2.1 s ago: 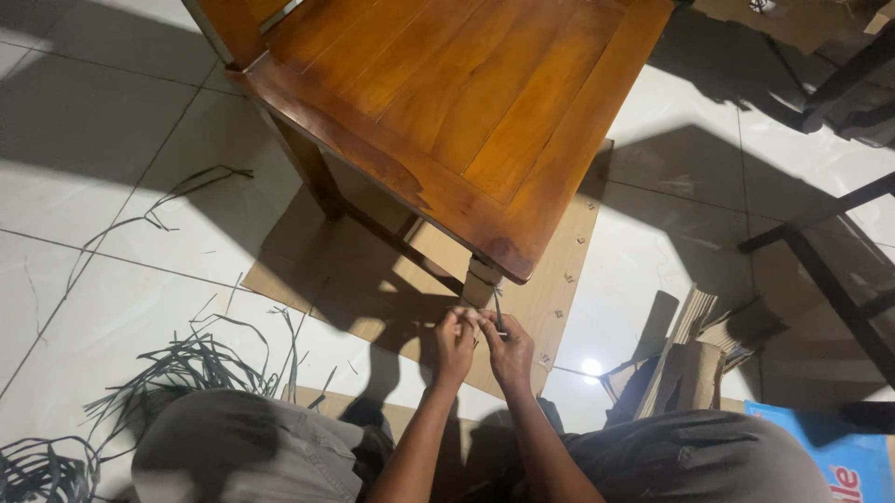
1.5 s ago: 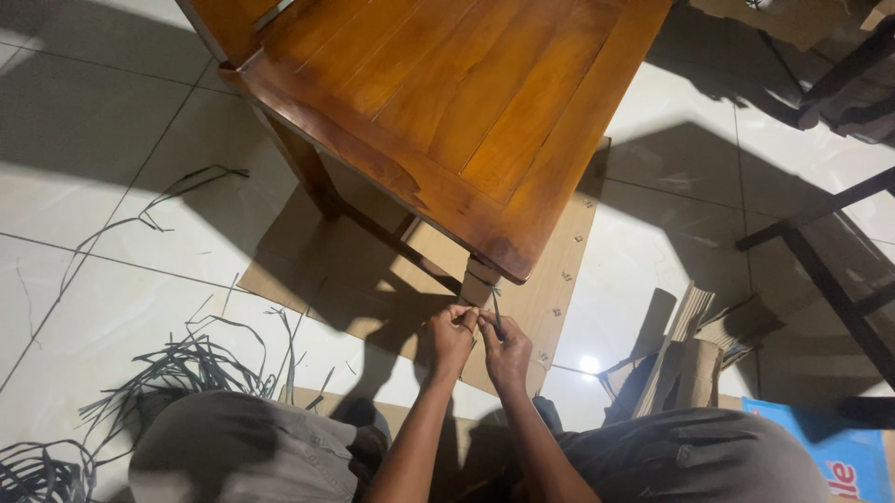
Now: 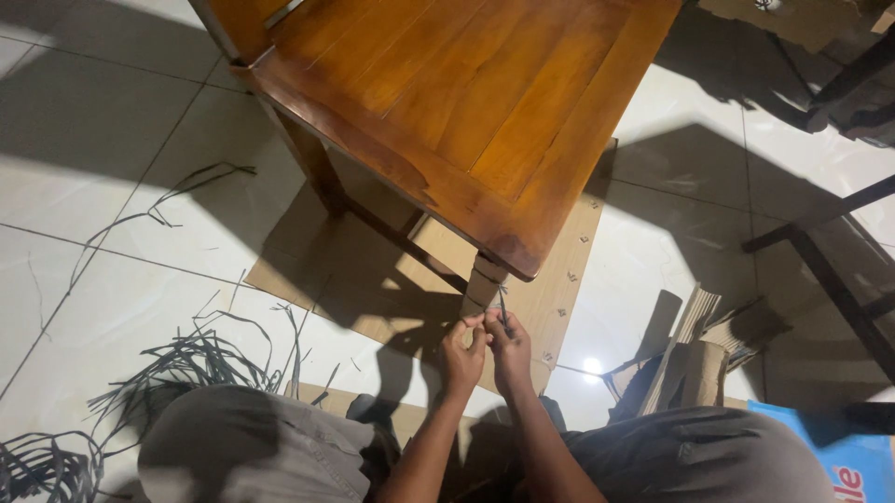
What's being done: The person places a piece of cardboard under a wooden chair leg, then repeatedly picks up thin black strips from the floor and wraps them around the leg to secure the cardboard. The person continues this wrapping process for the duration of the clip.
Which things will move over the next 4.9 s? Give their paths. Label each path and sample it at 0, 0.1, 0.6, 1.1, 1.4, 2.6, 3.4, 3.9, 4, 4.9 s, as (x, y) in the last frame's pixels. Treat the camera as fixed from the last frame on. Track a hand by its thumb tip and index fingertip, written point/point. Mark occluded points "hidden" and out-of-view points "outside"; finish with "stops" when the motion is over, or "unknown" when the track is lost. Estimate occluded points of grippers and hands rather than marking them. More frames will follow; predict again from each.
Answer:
left hand: (480, 328)/(487, 321) (480, 332)/(488, 321) (480, 323)/(484, 314) (475, 314)/(477, 312) (472, 310)/(473, 308) (480, 308)/(474, 311) (433, 324)/(434, 322) (349, 369)/(350, 367) (330, 381)/(332, 378) (265, 404)/(254, 405)
right hand: (486, 315)/(485, 315) (485, 314)/(484, 314) (486, 311)/(482, 318) (485, 312)/(482, 316) (488, 313)/(491, 311) (495, 327)/(493, 334) (449, 346)/(448, 354) (359, 378)/(360, 385) (340, 392)/(341, 399) (310, 415)/(320, 408)

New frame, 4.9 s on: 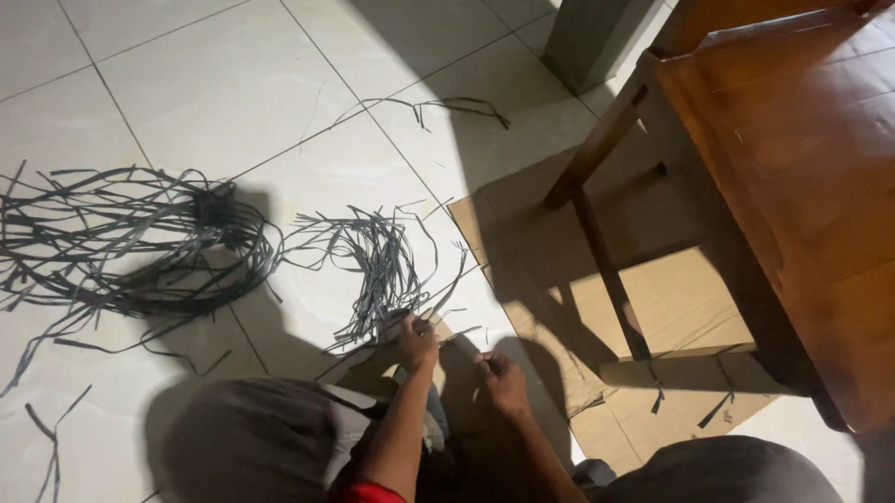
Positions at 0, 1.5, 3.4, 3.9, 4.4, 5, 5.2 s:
thin black strip: (431, 307) (579, 391) (619, 387) (635, 395) (638, 400) (633, 394) (631, 393)
left hand: (430, 320)/(417, 313) (560, 404)/(562, 396) (577, 369)/(573, 365) (627, 391)/(623, 386) (644, 403)/(631, 394) (621, 406)/(620, 400) (617, 406)/(616, 398)
right hand: (478, 361)/(482, 360) (606, 388)/(604, 388) (670, 407)/(664, 406) (658, 413)/(649, 416) (641, 415)/(634, 418) (652, 403)/(650, 411) (647, 402)/(650, 415)

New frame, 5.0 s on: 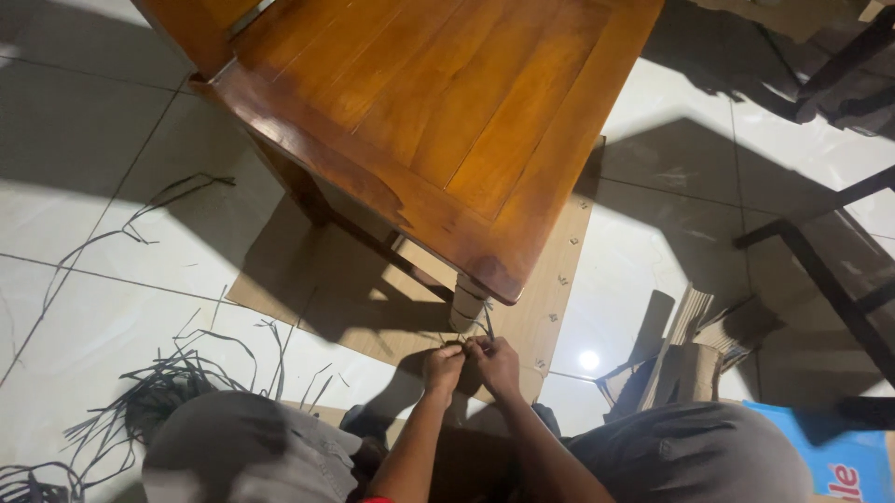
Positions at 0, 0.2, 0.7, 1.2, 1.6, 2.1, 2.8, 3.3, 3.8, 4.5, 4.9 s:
thin black strip: (463, 341) (464, 339) (465, 338) (464, 339) (462, 336) (466, 336) (466, 336) (470, 334) (470, 331) (467, 334) (474, 327)
left hand: (467, 353)/(467, 348) (465, 356)/(464, 347) (465, 352)/(468, 347) (460, 345)/(460, 344) (456, 334)/(457, 337) (446, 327)/(466, 334) (466, 348)/(465, 344) (454, 343)/(455, 342) (447, 339)/(454, 340) (458, 345)/(461, 343) (453, 335)/(455, 334)
right hand: (468, 345)/(476, 348) (470, 343)/(483, 348) (472, 347)/(473, 344) (469, 351)/(466, 344) (471, 352)/(469, 343) (477, 342)/(479, 348) (475, 366)/(471, 348) (487, 350)/(489, 343) (492, 336)/(486, 336) (489, 339)/(480, 340) (492, 329)/(483, 326)

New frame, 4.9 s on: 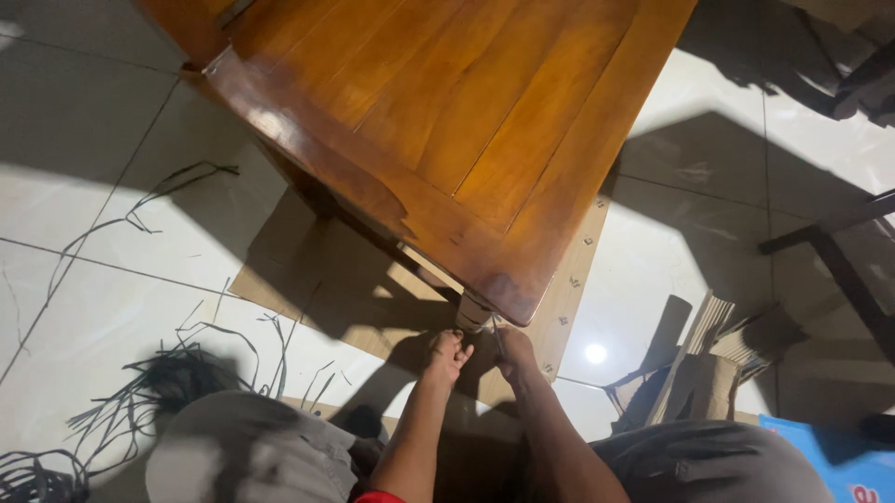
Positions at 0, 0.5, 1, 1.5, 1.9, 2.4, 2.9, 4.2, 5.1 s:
left hand: (457, 336)/(459, 335) (462, 341)/(471, 340) (471, 334)/(470, 333) (459, 327)/(457, 325) (459, 326)/(458, 322) (480, 335)/(481, 336) (470, 348)/(476, 340) (479, 322)/(469, 325) (478, 324)/(474, 327)
right hand: (497, 332)/(487, 329) (500, 338)/(488, 336) (491, 344)/(489, 340) (486, 326)/(486, 335) (497, 326)/(492, 332) (480, 346)/(480, 356) (482, 329)/(489, 335) stops

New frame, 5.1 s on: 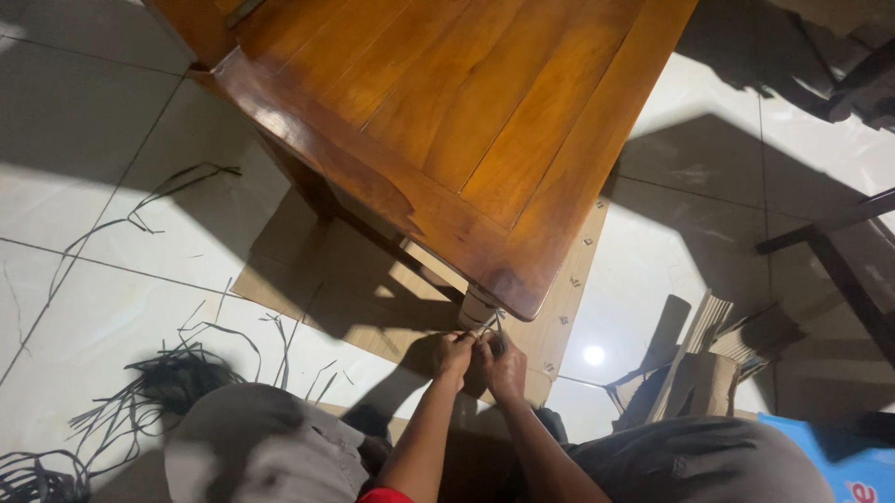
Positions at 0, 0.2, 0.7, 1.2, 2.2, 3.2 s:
left hand: (474, 332)/(471, 335) (474, 332)/(469, 335) (472, 332)/(470, 337) (472, 340)/(471, 337) (465, 335)/(463, 332) (443, 301)/(442, 304)
right hand: (478, 344)/(481, 341) (479, 342)/(485, 340) (477, 343)/(483, 340) (478, 362)/(481, 328) (499, 345)/(504, 343) (533, 298)/(525, 303)

